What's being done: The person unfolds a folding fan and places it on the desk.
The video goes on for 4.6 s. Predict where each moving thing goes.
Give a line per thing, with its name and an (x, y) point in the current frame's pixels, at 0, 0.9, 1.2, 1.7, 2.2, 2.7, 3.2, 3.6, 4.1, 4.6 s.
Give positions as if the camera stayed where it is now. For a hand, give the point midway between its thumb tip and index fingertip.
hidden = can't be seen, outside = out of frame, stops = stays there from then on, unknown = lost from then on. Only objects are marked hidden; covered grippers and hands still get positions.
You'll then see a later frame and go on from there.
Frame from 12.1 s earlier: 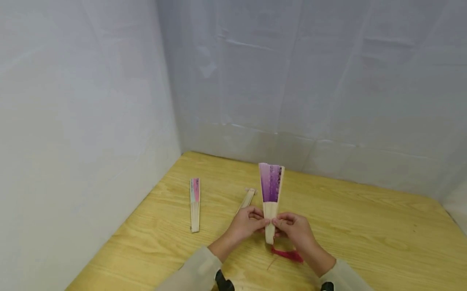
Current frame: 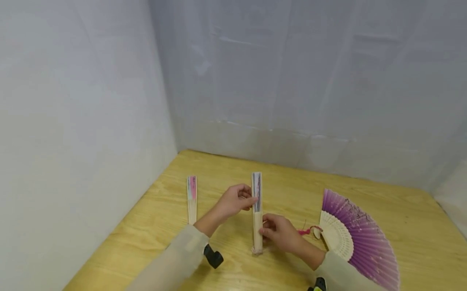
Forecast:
white floral folding fan: (258, 213) (259, 209) (261, 207) (261, 201) (262, 198) (262, 195) (263, 195) (263, 193) (261, 191) (259, 189)
left hand: (250, 195) (252, 203) (253, 201) (251, 200) (251, 201) (253, 204) (254, 205) stops
right hand: (251, 224) (253, 222) (255, 219) (258, 217) (261, 213) (262, 209) (264, 210) (266, 207) (266, 205) (267, 203)

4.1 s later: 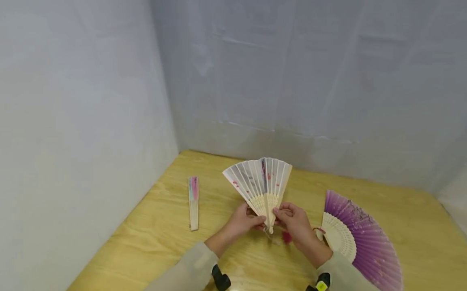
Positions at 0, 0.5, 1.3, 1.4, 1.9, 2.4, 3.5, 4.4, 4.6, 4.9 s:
white floral folding fan: (263, 193) (262, 190) (262, 186) (261, 186) (261, 181) (263, 183) (270, 182) (278, 192) (278, 196) (276, 202)
left hand: (257, 208) (257, 209) (253, 203) (251, 202) (249, 197) (252, 198) (251, 195) (248, 196) (245, 198) (244, 199)
right hand: (268, 207) (270, 205) (268, 200) (267, 202) (268, 202) (273, 203) (277, 208) (264, 223) (260, 226) (252, 229)

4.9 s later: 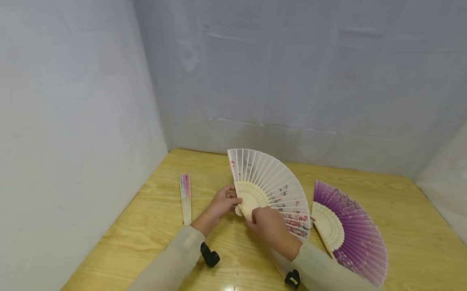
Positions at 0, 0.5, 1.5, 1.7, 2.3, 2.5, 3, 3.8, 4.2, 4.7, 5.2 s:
white floral folding fan: (268, 195) (269, 208) (270, 216) stops
left hand: (236, 194) (236, 198) (238, 205) (238, 202) (237, 194) (233, 192) (215, 186) (182, 179) (181, 188) stops
right hand: (245, 222) (237, 227) (238, 230) (238, 230) (233, 221) (225, 221) (203, 221) (185, 218) (179, 225) (182, 222) (185, 221)

